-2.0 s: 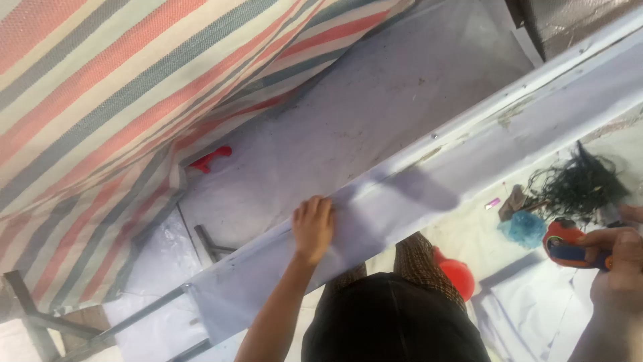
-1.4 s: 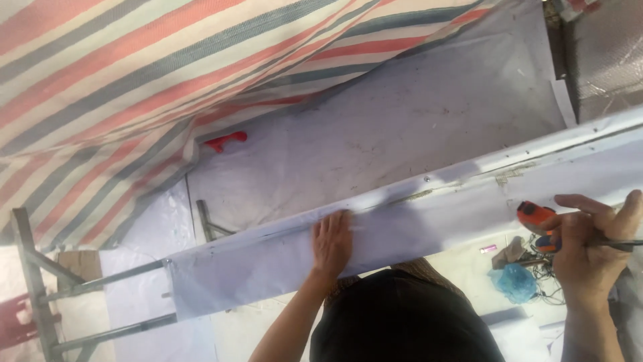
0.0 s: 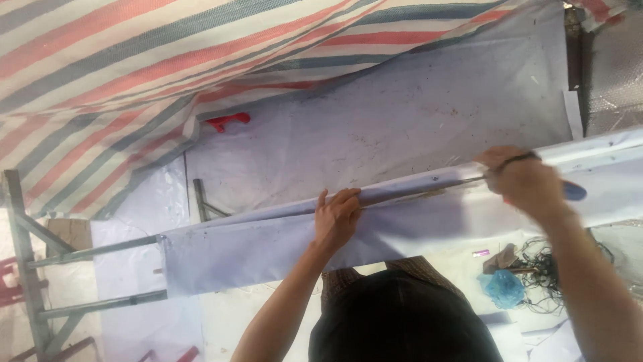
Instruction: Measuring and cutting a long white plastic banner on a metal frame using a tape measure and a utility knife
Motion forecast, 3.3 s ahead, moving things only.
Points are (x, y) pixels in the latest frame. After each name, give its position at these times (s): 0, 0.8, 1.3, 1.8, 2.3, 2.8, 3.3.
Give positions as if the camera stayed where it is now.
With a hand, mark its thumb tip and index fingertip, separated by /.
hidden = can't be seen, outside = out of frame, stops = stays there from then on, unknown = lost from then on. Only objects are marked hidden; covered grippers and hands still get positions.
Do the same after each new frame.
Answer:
orange tape measure: hidden (452, 150) (450, 162) (429, 162) (432, 163) stops
blue and orange handled tool: (548, 188) (514, 180) (515, 177) (505, 170) stops
long white plastic banner: (472, 208) (489, 207) (483, 209) (476, 203) (476, 202) (479, 204) (480, 207)
left hand: (356, 206)/(354, 212) (382, 199)/(382, 198) (400, 209)/(393, 195) (402, 195)/(398, 190) (396, 190)/(392, 181) (404, 188)/(400, 184) (420, 181)/(411, 179)
right hand: (489, 168)/(472, 159) (466, 185)/(468, 184) (463, 196)/(469, 186) (456, 175)/(463, 173) (457, 170)/(457, 170) (451, 177)/(459, 175) (448, 178)/(456, 177)

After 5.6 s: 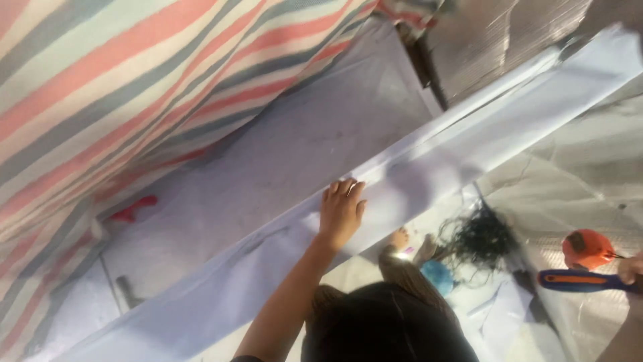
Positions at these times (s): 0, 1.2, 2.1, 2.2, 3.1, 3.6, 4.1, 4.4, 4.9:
orange tape measure: (587, 248) outside (552, 39) (564, 36) (559, 48) (562, 46) (546, 45) (596, 48) (587, 90)
blue and orange handled tool: (598, 281) outside hidden hidden hidden hidden hidden hidden hidden
long white plastic banner: (337, 221) (388, 201) (401, 184) (395, 189) (385, 202) (385, 201) (383, 207) (388, 202) (386, 211)
left hand: (365, 205)/(364, 188) (445, 149)/(436, 152) (442, 143)/(438, 141) (440, 146)/(435, 141) (473, 115)/(468, 118) (474, 116)/(471, 119) (478, 116)/(474, 119) (494, 112)/(490, 115) (548, 154)/(533, 141)
right hand: outside outside (597, 35)/(581, 17) (605, 49)/(580, 32) (582, 41)/(572, 40) (569, 43)/(589, 47) (593, 57)/(610, 47) (623, 56)/(622, 53) outside

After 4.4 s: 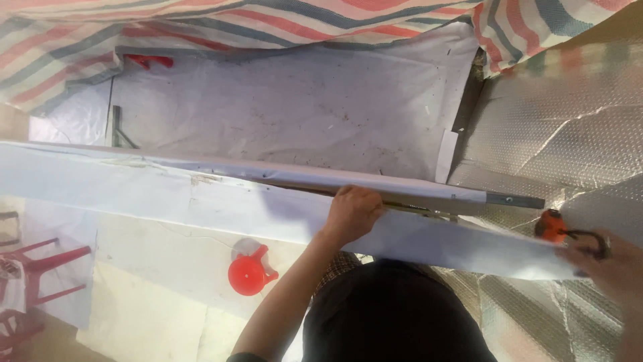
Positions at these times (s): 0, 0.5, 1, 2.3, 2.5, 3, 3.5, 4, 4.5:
orange tape measure: (551, 226) (526, 253) hidden (524, 216) (530, 219) (547, 229) (503, 203) (455, 175) (550, 184)
blue and orange handled tool: hidden hidden (555, 316) (541, 282) (546, 285) (569, 298) (571, 257) (574, 207) hidden
left hand: (381, 210)/(376, 210) (390, 277)/(391, 258) (400, 267)/(408, 266) (387, 253)/(386, 229) (400, 227)/(400, 202) (412, 206)/(414, 208) (422, 202)/(423, 196) (420, 202)/(417, 202) (420, 201)/(415, 204)
right hand: (560, 253)/(565, 250) (587, 290)/(573, 294) (545, 300)/(549, 271) (557, 250)/(556, 257) (565, 252)/(564, 262) (580, 262)/(588, 279) (596, 222)/(586, 207) (514, 200)/(501, 194) (549, 198)/(549, 176)

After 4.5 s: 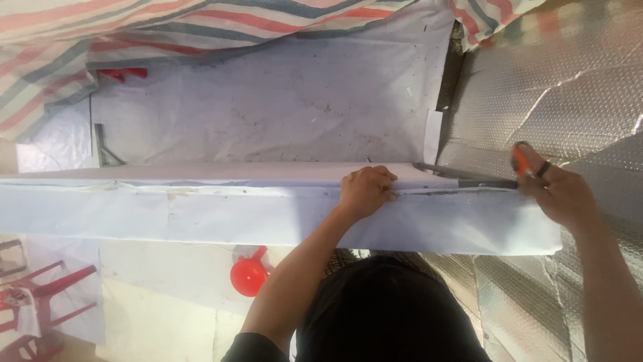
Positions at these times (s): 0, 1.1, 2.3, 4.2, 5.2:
orange tape measure: (520, 161) (499, 170) (495, 174) (609, 138) (401, 169)
blue and orange handled tool: hidden (581, 204) hidden (577, 193) (457, 177)
left hand: (392, 193)/(388, 195) (392, 193)/(389, 191) (390, 191)/(391, 187) (395, 191)/(395, 179) (367, 198)/(369, 180)
right hand: (520, 176)/(520, 153) (503, 207)/(520, 201) (501, 188)/(506, 183) (551, 172)/(572, 177) (412, 169)/(402, 160)

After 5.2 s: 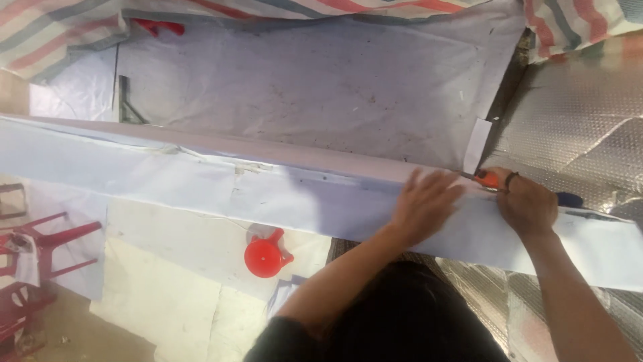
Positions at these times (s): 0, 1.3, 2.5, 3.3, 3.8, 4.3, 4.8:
orange tape measure: (488, 179) (489, 176) (496, 176) (492, 177) (492, 171) (331, 155) (347, 154)
blue and orange handled tool: (558, 198) (558, 198) (560, 195) (561, 197) (472, 180) (387, 163) (389, 163)
left hand: (451, 204)/(459, 187) (343, 177)/(337, 177) (309, 179)/(309, 191) (323, 176)/(324, 175) (325, 177)/(325, 173) (319, 174)/(323, 175) (326, 174)/(326, 173)
right hand: (505, 182)/(488, 170) (508, 177)/(498, 173) (513, 187)/(505, 176) (511, 189)/(498, 175) (493, 170)/(499, 149) (351, 183)/(355, 173) (347, 185)/(353, 176)

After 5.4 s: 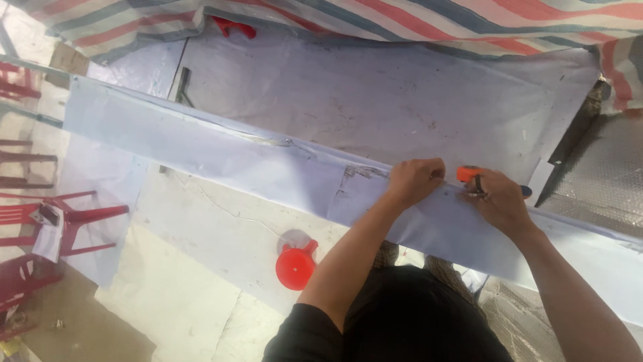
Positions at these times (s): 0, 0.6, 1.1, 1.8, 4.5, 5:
left hand: (436, 181)/(435, 179) (358, 163)/(354, 155) (348, 163)/(342, 145) (340, 207)/(325, 184) (255, 141)/(253, 136) (255, 134)/(253, 131)

